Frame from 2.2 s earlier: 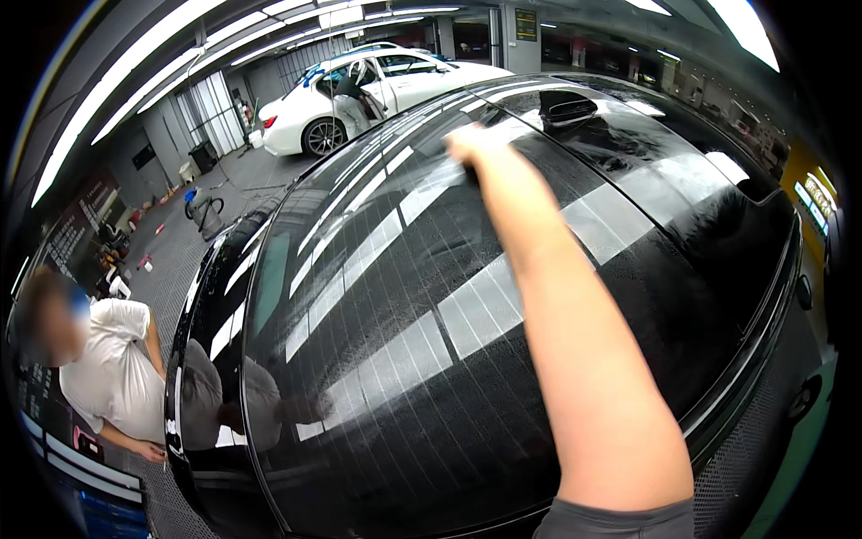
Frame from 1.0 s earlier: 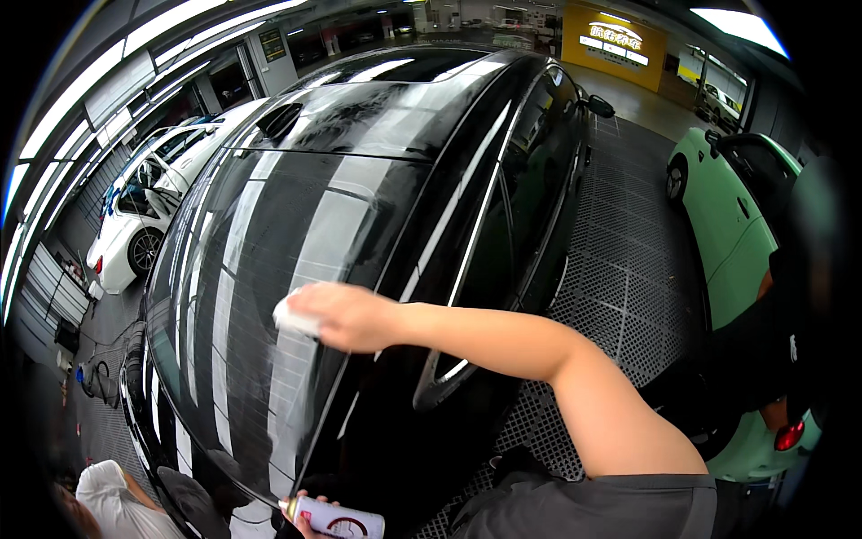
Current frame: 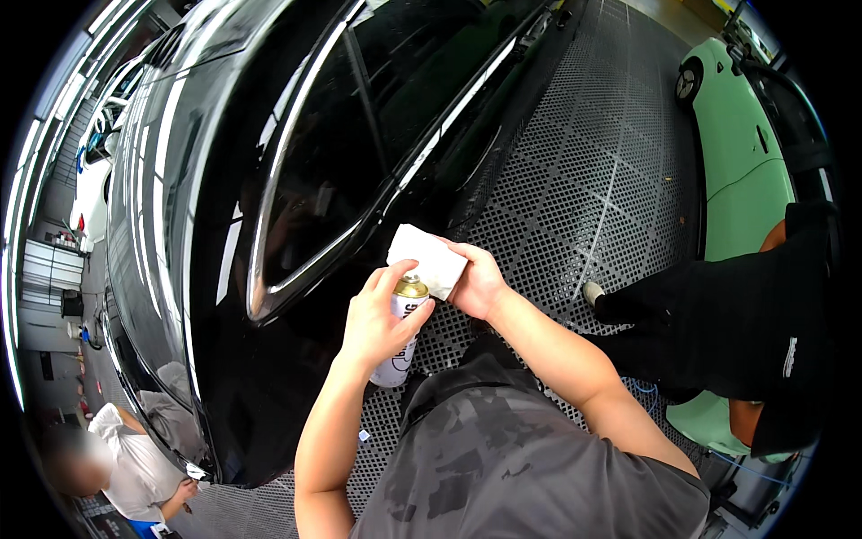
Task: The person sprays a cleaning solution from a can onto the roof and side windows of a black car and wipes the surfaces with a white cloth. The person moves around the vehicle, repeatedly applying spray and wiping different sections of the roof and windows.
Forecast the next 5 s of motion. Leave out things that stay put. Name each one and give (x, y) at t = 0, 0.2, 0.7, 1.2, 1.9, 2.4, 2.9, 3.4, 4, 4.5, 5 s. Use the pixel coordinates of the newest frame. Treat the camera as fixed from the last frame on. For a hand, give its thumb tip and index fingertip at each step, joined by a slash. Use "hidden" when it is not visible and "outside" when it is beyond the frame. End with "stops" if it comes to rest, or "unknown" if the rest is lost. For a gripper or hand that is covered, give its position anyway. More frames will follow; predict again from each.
white sponge pad: (427, 259) (446, 224) (347, 115) (234, 10) (201, 29) (158, 86) (166, 52) (178, 33) (156, 78) (172, 83) (238, 2)
white aerosol spray can: (397, 334) (416, 284) (283, 272) (189, 333) (198, 316) (198, 318) (192, 314) (191, 306) (197, 318) (200, 315) (201, 311)
left hand: (428, 305)/(411, 264) (440, 252)/(420, 216) (246, 242)/(215, 216) (143, 329)/(145, 297) (155, 308)/(162, 295) (156, 315)/(160, 303) (161, 319)/(165, 310) (161, 313)/(167, 305) (161, 320)/(164, 310) (157, 314)/(159, 303) (155, 305)/(156, 293)
right hand: (450, 240)/(418, 234) (468, 204)/(435, 200) (371, 88)/(335, 88) (255, 16)/(229, 20) (221, 32)/(201, 41) (176, 77)/(159, 91) (166, 65)/(161, 65) (181, 37)/(173, 40) (179, 67)/(158, 82) (202, 70)/(174, 89) (254, 17)/(229, 20)

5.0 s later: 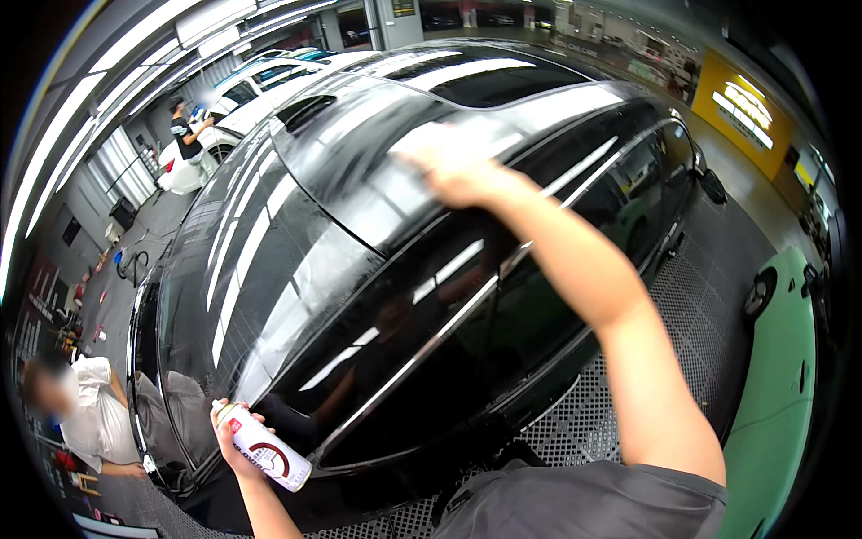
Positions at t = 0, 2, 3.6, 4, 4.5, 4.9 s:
white sponge pad: (415, 143) (436, 183) (578, 114) (558, 92) (407, 82) (321, 97)
white aerosol spray can: (265, 447) (525, 518) hidden hidden hidden hidden
left hand: (223, 422)/(222, 398) (512, 521)/(500, 523) (529, 448)/(516, 444) (537, 473)/(524, 472) unknown
right hand: (426, 176)/(398, 159) (444, 205)/(423, 197) (583, 131)/(571, 118) (565, 98)/(549, 91) (399, 88)/(400, 82) (318, 105)/(323, 95)

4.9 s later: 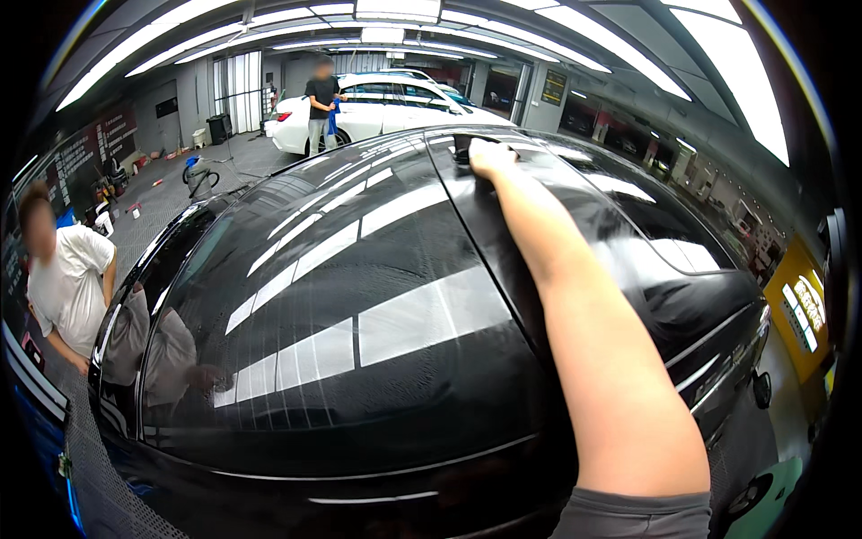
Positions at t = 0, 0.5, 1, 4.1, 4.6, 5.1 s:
white sponge pad: (480, 148) (476, 138) (549, 167) (732, 269) (742, 279) (727, 256)
right hand: (473, 155)/(480, 147) (474, 146)/(473, 131) (527, 174)/(512, 168) (733, 288)/(726, 279) (743, 288)/(738, 279) (728, 265)/(724, 254)

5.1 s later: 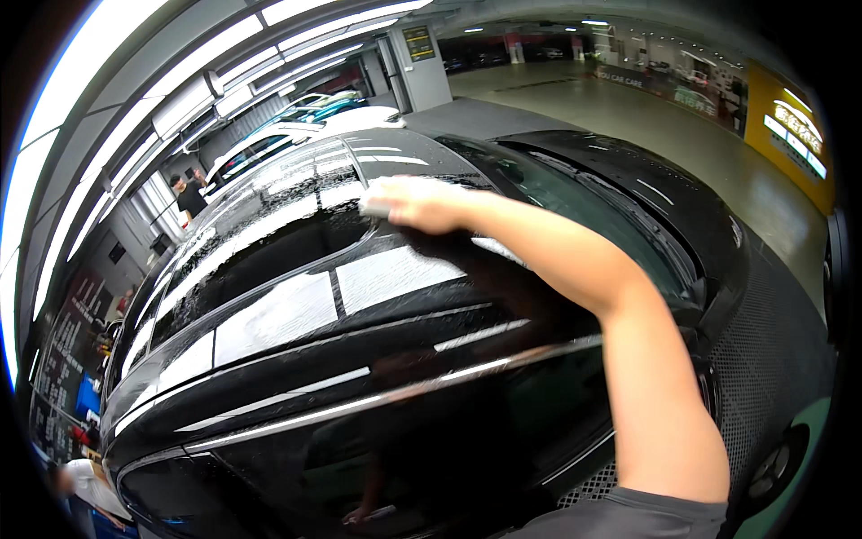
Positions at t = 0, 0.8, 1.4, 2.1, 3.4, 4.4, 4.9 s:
white sponge pad: (380, 199) (457, 192) (532, 246) (553, 265) (557, 259) (540, 242) (227, 322)
white aerosol spray can: hidden hidden (333, 441) (149, 353) (154, 325) (181, 463) hidden
left hand: outside outside (315, 373)/(270, 327) (122, 295)/(108, 288) (138, 251)/(116, 251) (129, 406)/(106, 389) outside
right hand: (393, 218)/(368, 202) (475, 204)/(447, 185) (555, 255)/(527, 228) (576, 294)/(557, 272) (570, 292)/(561, 273) (557, 256)/(548, 219) (195, 325)/(212, 304)

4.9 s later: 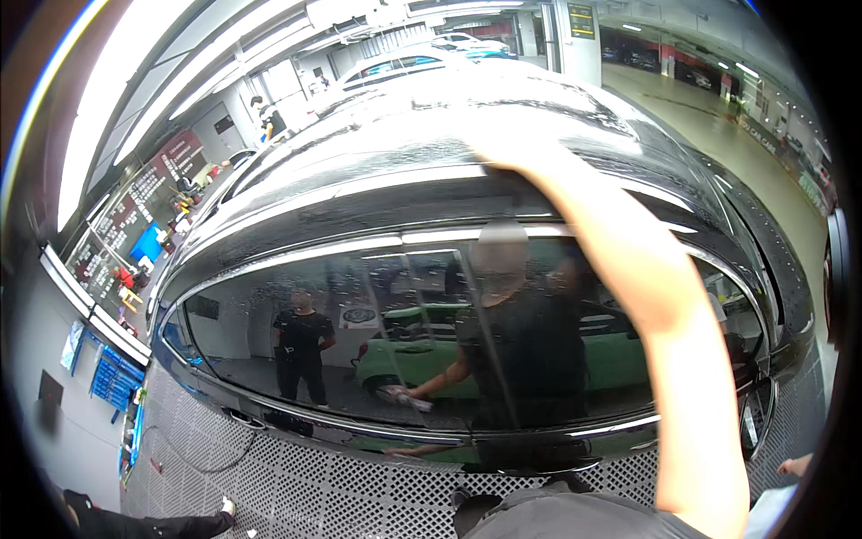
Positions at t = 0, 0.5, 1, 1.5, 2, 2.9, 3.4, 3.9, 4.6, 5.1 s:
white sponge pad: (490, 146) (421, 143) (460, 126) (710, 179) (738, 225) (321, 189) (368, 168) (189, 251) (242, 443) (262, 440)
white aerosol spray can: hidden hidden hidden hidden hidden hidden hidden outside (239, 526) (200, 466)
left hand: outside (378, 521)/(360, 521) (389, 477)/(370, 470) (404, 461)/(384, 452) (409, 461)/(391, 449) outside outside (261, 526)/(259, 530) (238, 508)/(232, 504) (200, 449)/(195, 440)
right hand: (462, 131)/(473, 127) (405, 176)/(410, 152) (437, 154)/(445, 139) (701, 184)/(698, 178) (732, 238)/(733, 220) (323, 217)/(308, 192) (364, 186)/(370, 168) (199, 266)/(189, 260) (242, 439)/(253, 411) (257, 429)/(272, 416)

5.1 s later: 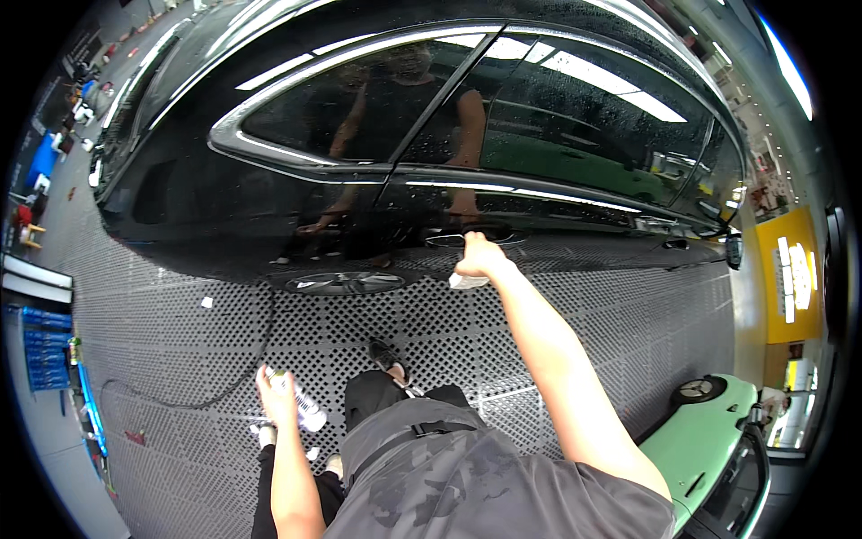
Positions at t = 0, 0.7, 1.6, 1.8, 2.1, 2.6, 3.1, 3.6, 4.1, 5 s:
white sponge pad: (466, 280) hidden (564, 468) (596, 469) (596, 472) (629, 484) (636, 483) (704, 104) (686, 39) (688, 54)
white aerosol spray can: (300, 406) (350, 411) (415, 359) (416, 353) (398, 347) (346, 276) (410, 89) outside outside outside
black car's rear door: (532, 195) (561, 307) (648, 408) (661, 408) (663, 411) (679, 393) (666, 343) (733, 226) (733, 226) hidden
left hand: (288, 375)/(263, 366) (361, 386)/(337, 358) (431, 330)/(414, 293) (428, 319)/(409, 279) (398, 311)/(372, 275) (321, 229)/(293, 199) (387, 20)/(403, 9) outside outside outside
right hand: (462, 266)/(471, 240) (533, 430)/(540, 407) (564, 481)/(584, 451) (600, 475)/(611, 442) (600, 477)/(608, 447) (639, 491)/(636, 463) (650, 488)/(643, 467) (728, 113)/(715, 94) (692, 41)/(689, 34) (693, 61)/(692, 53)

